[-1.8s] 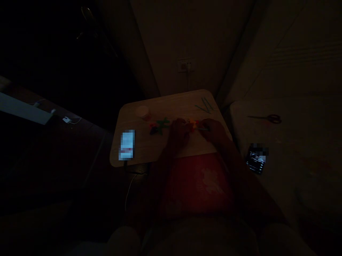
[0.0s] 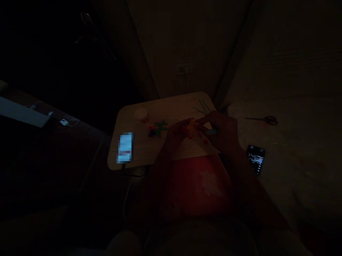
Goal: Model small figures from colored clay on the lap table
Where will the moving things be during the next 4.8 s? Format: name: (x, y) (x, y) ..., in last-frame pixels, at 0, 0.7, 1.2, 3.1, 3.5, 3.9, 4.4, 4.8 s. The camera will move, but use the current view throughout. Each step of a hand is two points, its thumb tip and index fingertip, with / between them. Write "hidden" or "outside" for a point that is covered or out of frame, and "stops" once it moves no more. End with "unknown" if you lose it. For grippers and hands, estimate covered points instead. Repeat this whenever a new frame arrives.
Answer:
teal clay modeling tool: (212, 132) (215, 122) (213, 123) (219, 126) (215, 126) (212, 127) (210, 130) (206, 138)
left hand: (191, 131)/(191, 121) (189, 131)/(190, 126) (187, 129)/(187, 126) (142, 136)/(136, 132) (134, 144)/(132, 138) (180, 133)/(179, 130) (178, 135)/(180, 137) (173, 133)/(175, 131)
right hand: (196, 126)/(198, 127) (199, 120)/(198, 120) (198, 121)/(195, 122) (211, 125)/(208, 124) (208, 125)/(206, 124) (207, 128)/(206, 129) (206, 133)/(206, 132) (200, 140)/(199, 137)

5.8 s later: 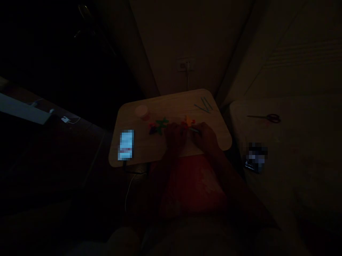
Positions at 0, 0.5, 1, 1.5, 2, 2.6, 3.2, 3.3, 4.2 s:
teal clay modeling tool: (194, 130) (194, 130) (196, 136) (190, 140) (196, 135) (200, 133) (192, 141) stops
left hand: (186, 128)/(185, 127) (187, 129)/(185, 128) (178, 133)/(178, 128) (174, 131)/(174, 131) (180, 133)/(182, 134) (175, 133)/(177, 128) (188, 140)/(189, 140) stops
right hand: (194, 132)/(190, 127) (193, 132)/(189, 127) (191, 136)/(188, 134) (185, 141)/(183, 139) (192, 136)/(192, 130) (196, 133)/(197, 132) (191, 141)/(188, 138) (192, 141)/(190, 135) (195, 141)/(188, 142)

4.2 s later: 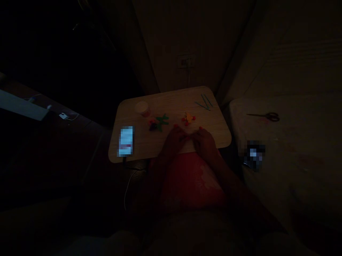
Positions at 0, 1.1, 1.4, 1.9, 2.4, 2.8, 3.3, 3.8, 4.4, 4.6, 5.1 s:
teal clay modeling tool: (192, 137) (201, 134) (190, 141) (190, 141) (191, 140) (189, 139) (193, 136) (195, 133) (197, 130) stops
small red clay piece: hidden hidden hidden hidden hidden hidden (185, 135) (185, 137) (186, 140) stops
left hand: (189, 138)/(189, 138) (185, 135)/(184, 134) (185, 134)/(183, 129) (187, 135)/(187, 134) (185, 134)/(185, 135) (186, 136)/(186, 135) (187, 136)/(185, 134) (188, 139)/(186, 137) stops
right hand: (194, 138)/(188, 139) (196, 134)/(198, 129) (189, 137)/(185, 135) (190, 137)/(185, 136) (189, 137)/(185, 136) (190, 140)/(185, 135) (188, 137)/(185, 136) (185, 141)/(183, 141) (187, 140)/(184, 137) (185, 139)/(185, 139) (184, 140)/(184, 139)

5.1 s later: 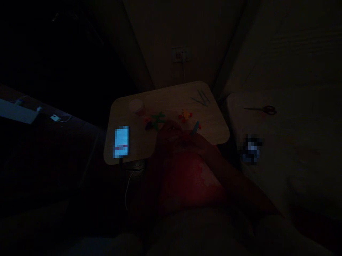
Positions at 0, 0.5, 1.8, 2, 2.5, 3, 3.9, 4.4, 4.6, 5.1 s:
small red clay piece: (183, 140) (181, 134) (182, 133) (181, 133) (184, 132) (184, 133) (184, 134) (186, 138) stops
right hand: (182, 138)/(182, 137) (181, 129)/(185, 135) (179, 136)/(180, 135) (178, 136)/(181, 135) (181, 137)/(182, 135) (181, 139)/(183, 138) (187, 136)/(182, 133) (190, 140)/(186, 136) (189, 142)/(188, 137) (187, 141)/(186, 135)

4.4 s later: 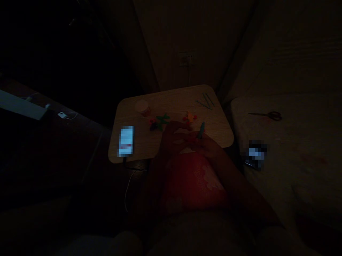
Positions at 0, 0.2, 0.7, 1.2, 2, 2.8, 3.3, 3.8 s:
right hand: (194, 142)/(190, 138) (193, 144)/(192, 139) (191, 143)/(189, 137) (192, 137)/(190, 135) (189, 138)/(189, 136) stops

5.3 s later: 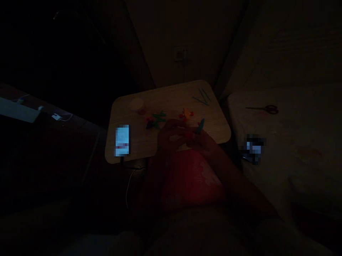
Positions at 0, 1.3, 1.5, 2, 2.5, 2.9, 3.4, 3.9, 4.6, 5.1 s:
teal clay modeling tool: (200, 126) (197, 124) (198, 125) (197, 123) (197, 123) (200, 124) (197, 124) (191, 128) (190, 138) (190, 141)
left hand: (191, 139)/(190, 135) (188, 135)/(184, 133) (188, 136)/(186, 134) (189, 132)/(186, 131) (188, 131)/(185, 131) (189, 136)/(188, 134) (189, 133)/(187, 133) (185, 135)/(186, 132) (182, 143)/(190, 135) (181, 143)/(188, 136)
right hand: (190, 137)/(186, 133) (186, 133)/(185, 134) (185, 135)/(185, 135) (187, 128)/(187, 131) (187, 127)/(189, 132) (186, 136)/(186, 136) (185, 134)/(186, 134) (196, 132)/(193, 133) (190, 139)/(189, 140) (188, 141)/(187, 143)

